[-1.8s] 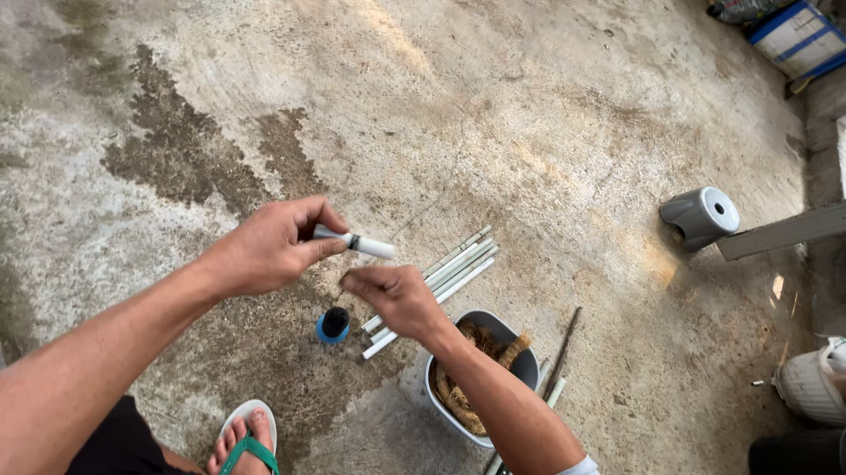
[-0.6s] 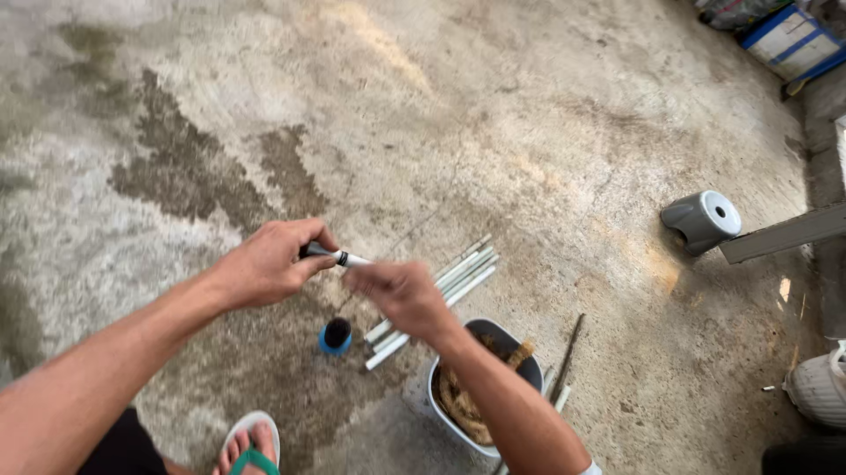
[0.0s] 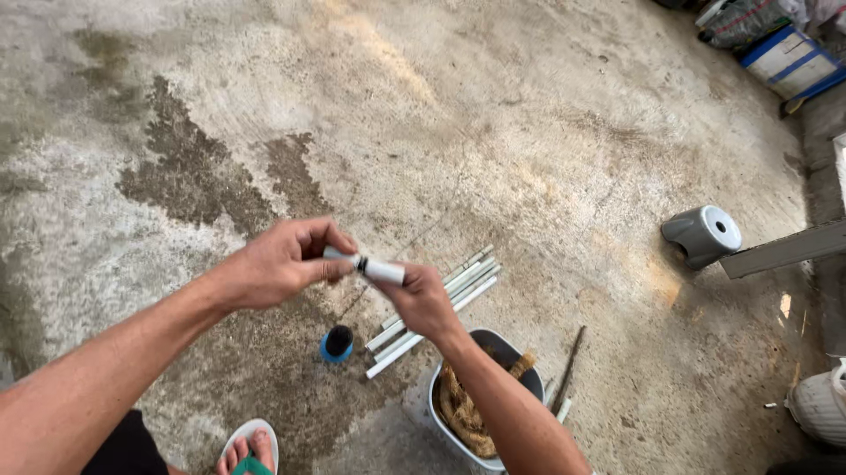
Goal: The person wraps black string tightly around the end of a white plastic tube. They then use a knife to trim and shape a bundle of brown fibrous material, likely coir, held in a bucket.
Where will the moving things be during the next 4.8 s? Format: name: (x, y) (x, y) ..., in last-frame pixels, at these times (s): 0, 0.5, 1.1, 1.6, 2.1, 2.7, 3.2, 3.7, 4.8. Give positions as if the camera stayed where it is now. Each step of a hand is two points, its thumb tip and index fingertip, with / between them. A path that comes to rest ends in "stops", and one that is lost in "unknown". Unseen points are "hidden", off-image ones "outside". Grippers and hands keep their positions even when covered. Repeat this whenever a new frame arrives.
short white plastic tube: (364, 265) (341, 248) (358, 270) (341, 256) (343, 267) (354, 254) (338, 260) (356, 276) (343, 278)
black string: (364, 273) (337, 276) (364, 267) (337, 277) (350, 262) (350, 272) (338, 273) (363, 256) (350, 264)
left hand: (347, 267)/(350, 266) (324, 257)/(322, 260) (344, 270)/(347, 270) (326, 262)/(323, 263) (331, 273)/(323, 273) (336, 258)/(338, 257) (330, 263)/(328, 262) (344, 276)/(345, 271) (326, 283)/(324, 280)
right hand: (368, 276)/(358, 271) (344, 300)/(340, 300) (374, 271)/(364, 270) (344, 296)/(339, 296) (365, 269)/(356, 269) (354, 282)/(348, 281) (347, 286)/(342, 283) (375, 250)/(369, 251) (361, 265)/(352, 260)

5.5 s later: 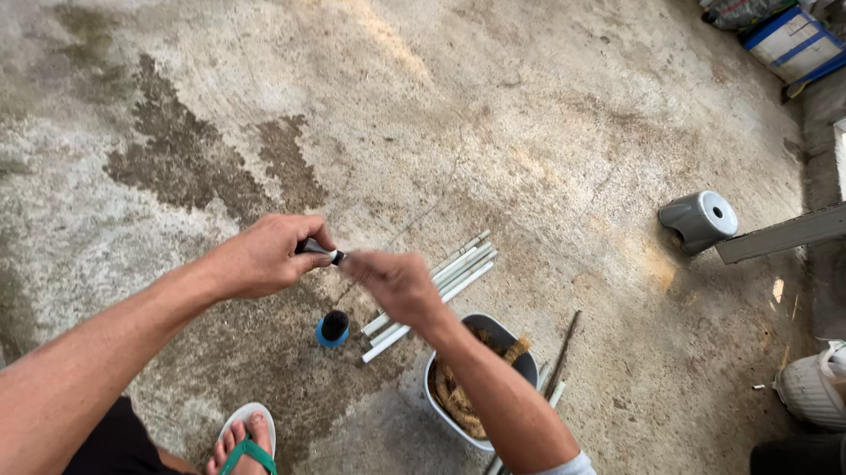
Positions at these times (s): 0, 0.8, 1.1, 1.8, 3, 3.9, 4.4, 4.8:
short white plastic tube: (336, 256) (337, 257) (348, 243) (353, 247) (337, 245) (347, 261) (355, 270) (350, 265)
black string: (340, 263) (342, 259) (342, 266) (349, 263) (337, 271) (351, 254) (362, 248) (358, 248)
right hand: (347, 268)/(343, 271) (351, 261)/(344, 263) (349, 285)/(345, 288) (351, 273)/(347, 279) (346, 290)/(342, 292) (362, 259)/(355, 255) (373, 244)/(366, 237) (369, 245)/(362, 244)

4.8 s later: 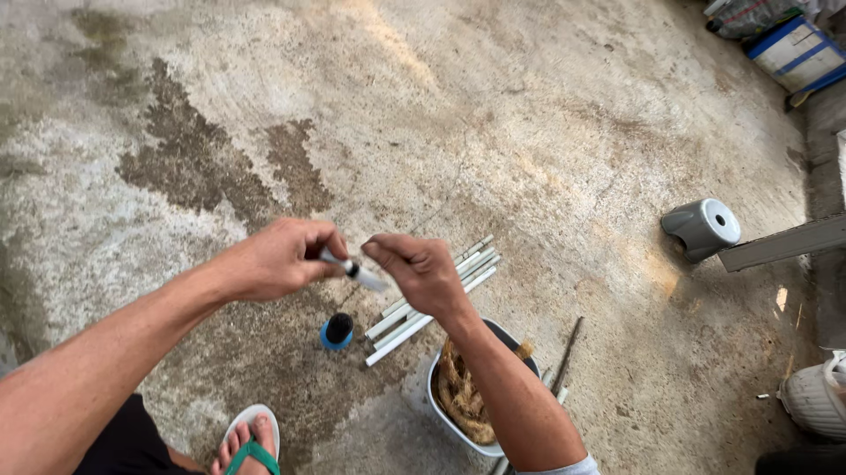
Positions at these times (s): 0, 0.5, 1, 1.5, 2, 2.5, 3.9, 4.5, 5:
short white plastic tube: (354, 270) (360, 277) (361, 266) (356, 253) (349, 253) (344, 257) (343, 257) (354, 278) (357, 272)
black string: (362, 253) (366, 256) (361, 259) (348, 269) (341, 275) (334, 280) (335, 284) (360, 257) (360, 262)
left hand: (342, 275)/(334, 274) (348, 276)/(350, 271) (343, 264)/(345, 264) (338, 256)/(339, 254) (332, 258)/(333, 256) (329, 259)/(330, 259) (326, 260)/(327, 263) (340, 280)/(342, 275) (337, 273)/(340, 272)
right hand: (373, 251)/(365, 250) (373, 250)/(368, 243) (366, 266)/(354, 262) (350, 281)/(346, 280) (348, 296)/(340, 296) (336, 301)/(333, 296) (341, 304)/(338, 302) (369, 252)/(364, 247) (362, 266)/(353, 256)

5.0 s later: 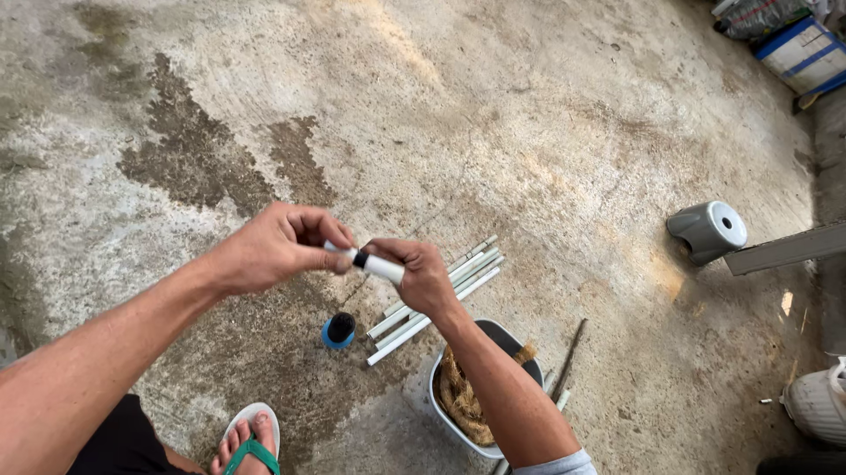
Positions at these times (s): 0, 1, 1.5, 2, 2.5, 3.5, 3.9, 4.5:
short white plastic tube: (364, 261) (352, 240) (354, 236) (349, 245) (348, 238) (368, 270) (366, 263) (346, 254)
black string: (366, 251) (341, 266) (340, 269) (338, 272) (355, 244) (373, 244) (371, 254) (336, 280)
left hand: (343, 262)/(346, 261) (332, 245)/(335, 240) (333, 244)/(338, 237) (328, 248)/(333, 247) (337, 244)/(334, 244) (351, 270)/(359, 262) (344, 263)/(350, 256) (331, 255)/(333, 253)
right hand: (368, 255)/(359, 245) (345, 287)/(338, 286) (340, 291)/(335, 291) (342, 293)/(339, 293) (367, 253)/(359, 254) (382, 236)/(374, 234) (372, 259)/(366, 262) (343, 300)/(336, 297)

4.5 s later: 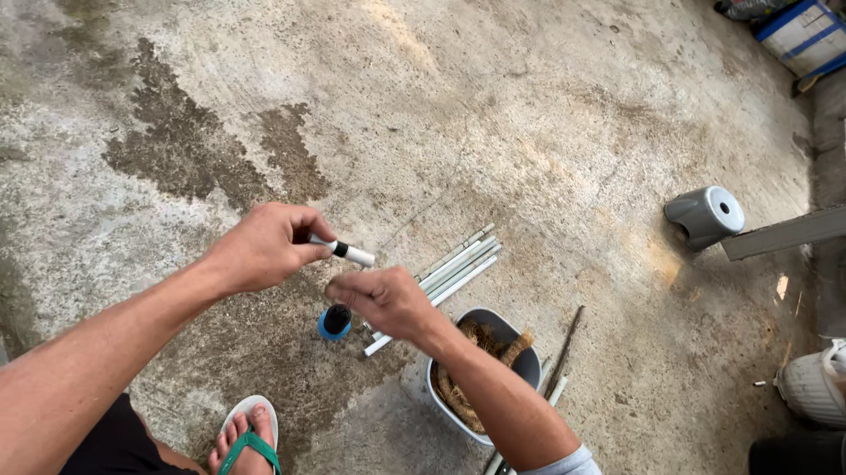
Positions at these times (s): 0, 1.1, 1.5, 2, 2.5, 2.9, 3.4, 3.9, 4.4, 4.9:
short white plastic tube: (342, 251) (359, 239) (356, 233) (343, 239) (334, 242) (331, 243) (352, 260) (352, 256) (348, 236) (343, 246)
black string: (332, 277) (350, 259) (344, 258) (331, 265) (338, 247) (332, 258) (357, 242) (359, 250) (339, 264) (332, 276)
left hand: (327, 252)/(329, 251) (336, 243)/(341, 236) (333, 239)/(337, 231) (327, 240)/(327, 239) (326, 248)/(326, 247) (324, 252)/(326, 251) (333, 262)/(335, 257) (333, 259)/(331, 257) (326, 239)/(326, 237) (324, 252)/(322, 248)
right hand: (340, 298)/(333, 294) (351, 275)/(346, 277) (348, 275)/(341, 273) (335, 286)/(330, 282) (350, 256)/(342, 258) (338, 270)/(330, 269) (367, 240)/(360, 240) (367, 255)/(358, 252) (343, 286)/(338, 289) (331, 294)/(325, 291)

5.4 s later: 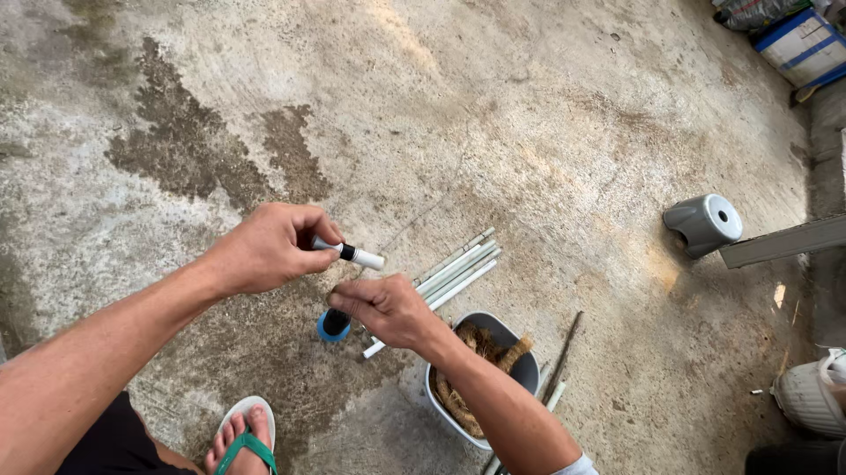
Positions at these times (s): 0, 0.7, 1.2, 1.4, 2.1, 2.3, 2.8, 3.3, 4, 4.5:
short white plastic tube: (349, 253) (359, 251) (348, 250) (358, 257) (356, 269) (355, 248) (349, 250) (356, 260) (345, 240) (349, 264)
black string: (337, 281) (355, 268) (343, 271) (369, 251) (371, 254) (348, 279) (352, 266) (369, 246) (348, 259) (361, 252)
right hand: (337, 304)/(334, 301) (358, 281)/(355, 282) (350, 288)/(341, 287) (382, 252)/(371, 252) (384, 250)/(377, 245) (347, 299)/(341, 296) (361, 279)/(354, 279) (383, 246)/(375, 242) (356, 275)/(350, 278) (372, 251)/(365, 251)

